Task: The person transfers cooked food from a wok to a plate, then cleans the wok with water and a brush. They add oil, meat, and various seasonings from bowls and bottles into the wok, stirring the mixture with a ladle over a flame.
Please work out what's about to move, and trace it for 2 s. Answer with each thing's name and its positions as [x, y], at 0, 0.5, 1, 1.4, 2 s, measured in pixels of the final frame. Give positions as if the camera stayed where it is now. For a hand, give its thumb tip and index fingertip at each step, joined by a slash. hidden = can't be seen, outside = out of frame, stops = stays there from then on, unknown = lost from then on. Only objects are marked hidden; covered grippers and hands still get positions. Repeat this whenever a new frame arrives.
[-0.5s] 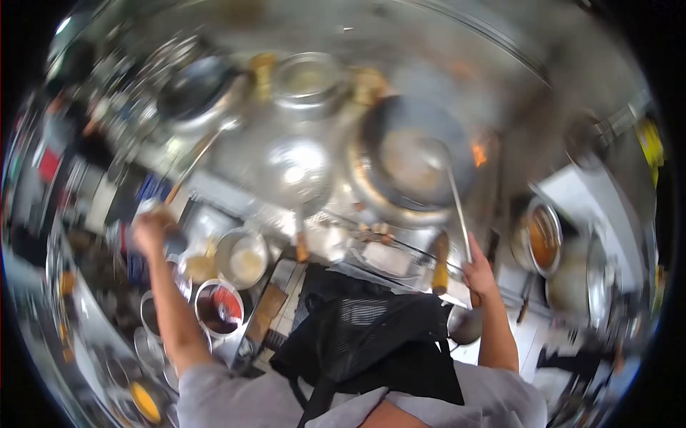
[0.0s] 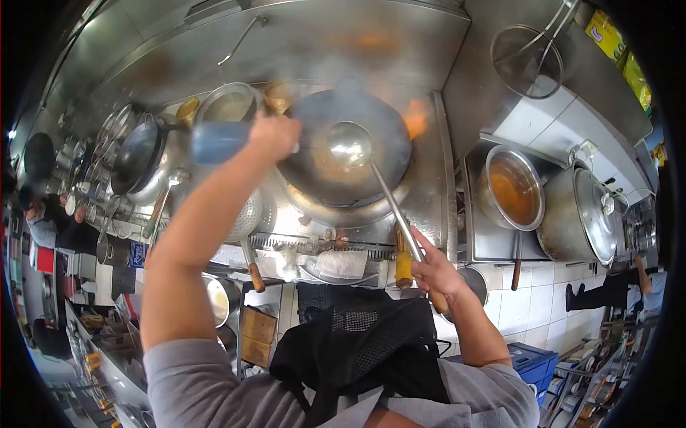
blue squeeze bottle: [227, 141] [259, 191] [223, 208] [261, 174] [152, 283]
long metal ladle with wooden handle: [384, 190] [398, 177] [389, 182] [390, 199] [365, 196]
left hand: [284, 138]/[283, 135] [269, 152]/[263, 149] [278, 170]/[271, 167] [315, 156]/[310, 156] [134, 259]/[129, 257]
right hand: [413, 267]/[413, 227] [404, 229]/[408, 196] [405, 237]/[404, 202] [422, 266]/[417, 229] [381, 235]/[383, 206]

